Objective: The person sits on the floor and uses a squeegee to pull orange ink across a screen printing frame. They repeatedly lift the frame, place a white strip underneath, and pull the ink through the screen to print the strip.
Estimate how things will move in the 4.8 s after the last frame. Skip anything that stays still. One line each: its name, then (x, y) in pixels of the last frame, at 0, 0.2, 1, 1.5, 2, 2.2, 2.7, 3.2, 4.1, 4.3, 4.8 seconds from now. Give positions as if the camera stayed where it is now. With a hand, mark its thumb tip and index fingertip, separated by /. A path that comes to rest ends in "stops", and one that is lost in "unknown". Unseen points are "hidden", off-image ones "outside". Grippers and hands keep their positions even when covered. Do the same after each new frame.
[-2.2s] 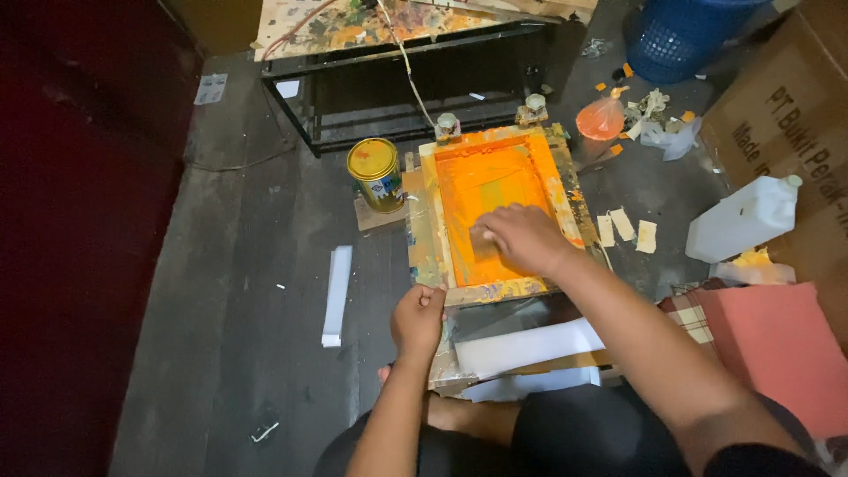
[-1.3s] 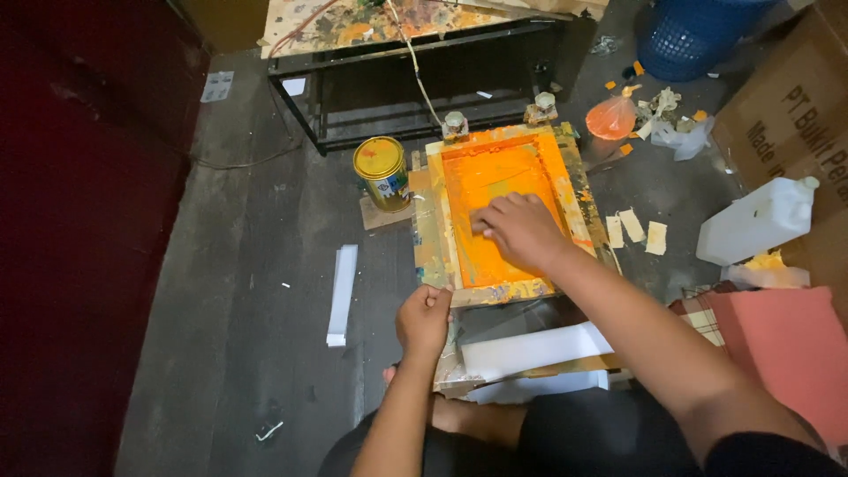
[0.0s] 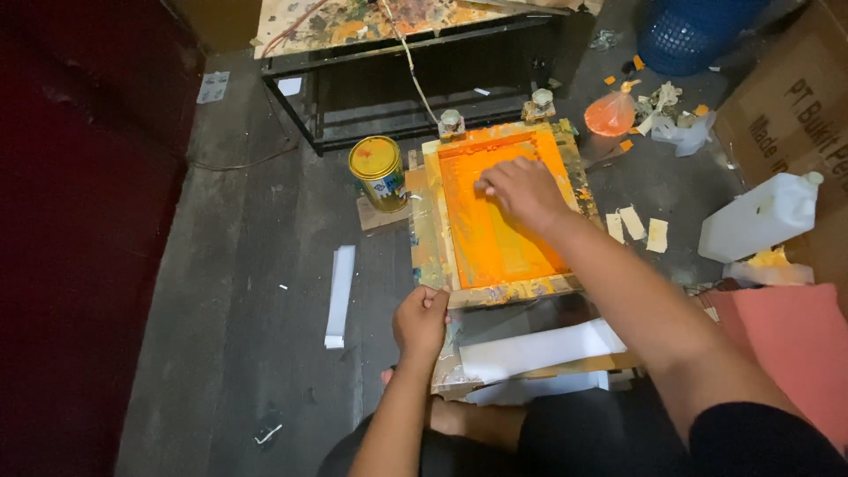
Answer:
wooden squeegee: (493, 188) (501, 223) (540, 269) (579, 231) (587, 247) (587, 250) (584, 252) (586, 245) (596, 211) (603, 171) (589, 92)
wooden screen printing frame with orange ink: (502, 213) (504, 211) (507, 214) (507, 213) (506, 214) (507, 214) (508, 213) (509, 209) (509, 190) (510, 167) (500, 126)
left hand: (443, 294)/(447, 302) (442, 293)/(446, 302) (444, 291)/(447, 304) (459, 306)/(443, 302) (456, 314)/(443, 301) (456, 314)/(443, 301) (455, 313)/(443, 301) (453, 306)/(440, 294) (452, 297)/(438, 292) (449, 296)/(440, 292) (450, 304)/(443, 298)
right hand: (485, 191)/(486, 185) (494, 233)/(491, 225) (550, 275)/(539, 259) (588, 241)/(582, 229) (590, 267)/(591, 269) (589, 277)/(586, 273) (580, 295)/(575, 269) (583, 284)/(578, 260) (585, 251)/(587, 224) (591, 202)/(588, 173) (593, 106)/(582, 85)

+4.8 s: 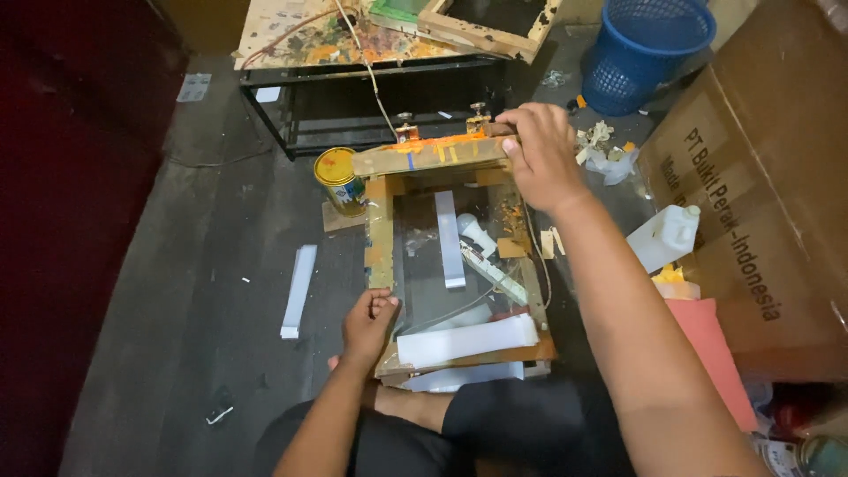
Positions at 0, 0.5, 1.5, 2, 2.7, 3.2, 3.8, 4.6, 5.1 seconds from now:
wooden squeegee: (505, 129) (500, 111) (497, 110) (506, 141) (512, 214) (509, 239) (510, 259) stops
wooden screen printing frame with orange ink: (435, 150) (430, 141) (429, 139) (438, 155) (444, 196) (446, 213) (449, 222) stops
translucent white strip: (449, 238) (449, 238) (481, 259) (469, 339) (443, 333) (450, 299) (443, 290) (431, 287) (417, 274)
left hand: (393, 301)/(389, 296) (448, 289)/(443, 269) (442, 293)/(449, 283) (391, 315)/(397, 311) (391, 309)/(395, 311) (389, 309)/(392, 311) (385, 307)/(390, 306) (393, 308)/(398, 306) (388, 304)/(391, 302)
right hand: (507, 140)/(500, 122) (510, 122)/(499, 107) (506, 121)/(496, 106) (510, 154)/(499, 139) (510, 243)/(505, 226) (506, 272)/(501, 253) (501, 289)/(497, 273) (483, 281)/(480, 250) (490, 274)/(490, 252)

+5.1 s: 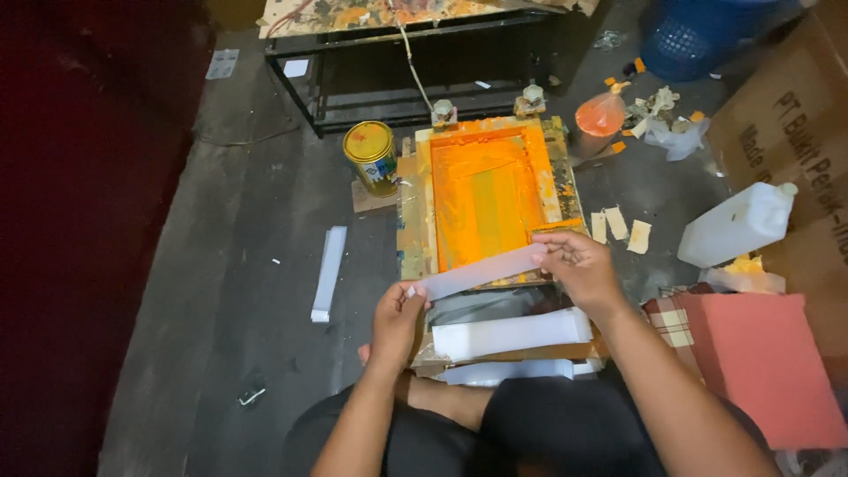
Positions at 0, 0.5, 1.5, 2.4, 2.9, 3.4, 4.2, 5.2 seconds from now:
wooden squeegee: (558, 235) (558, 235) (558, 235) (558, 235) (558, 235) (558, 235) (557, 248) (552, 252)
translucent white strip: (481, 272) (473, 268) (335, 251) (325, 274) stops
left hand: (420, 291)/(424, 289) (409, 289)/(411, 285) (341, 296)/(329, 302) (330, 298)/(325, 306) (334, 300)/(330, 301) (333, 299)/(326, 304) (339, 284)/(330, 285) (481, 368)/(485, 332)
right hand: (535, 260)/(535, 236) (535, 256)/(534, 233) (349, 213)/(344, 213) (341, 243)/(341, 237) (341, 239)/(345, 238) (337, 250)/(333, 237) (555, 255)/(552, 232) (542, 287)/(535, 241)

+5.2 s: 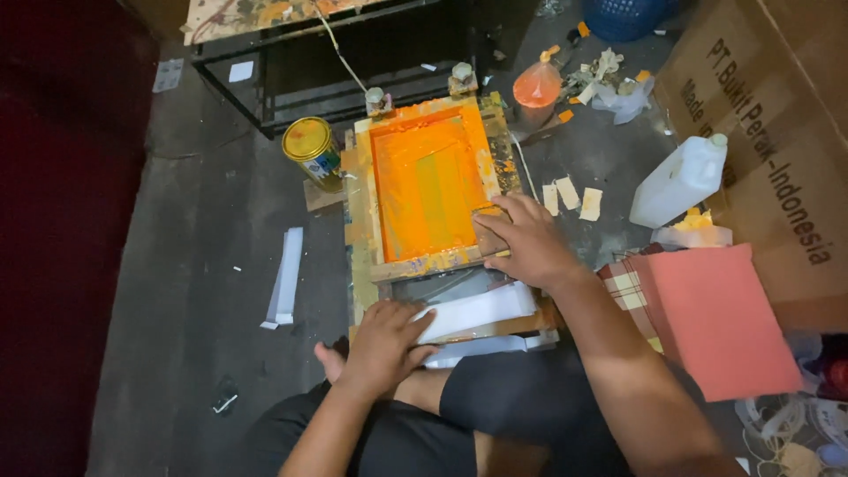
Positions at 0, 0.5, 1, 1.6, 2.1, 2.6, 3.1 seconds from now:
translucent white strip: (474, 310) (474, 310) (469, 312) (440, 298) (444, 290) (428, 284) (424, 271)
left hand: (434, 350)/(436, 315) (430, 339)/(433, 329) (433, 342)/(435, 336) (400, 316)/(407, 309) (394, 311)/(401, 305) (384, 304)/(367, 286) (419, 312)/(413, 284)
right hand: (488, 264)/(477, 220) (493, 264)/(476, 227) (492, 264)/(477, 226) (456, 324)/(451, 284) (484, 279)/(478, 281) (476, 275)/(467, 274) (437, 290)/(438, 282)

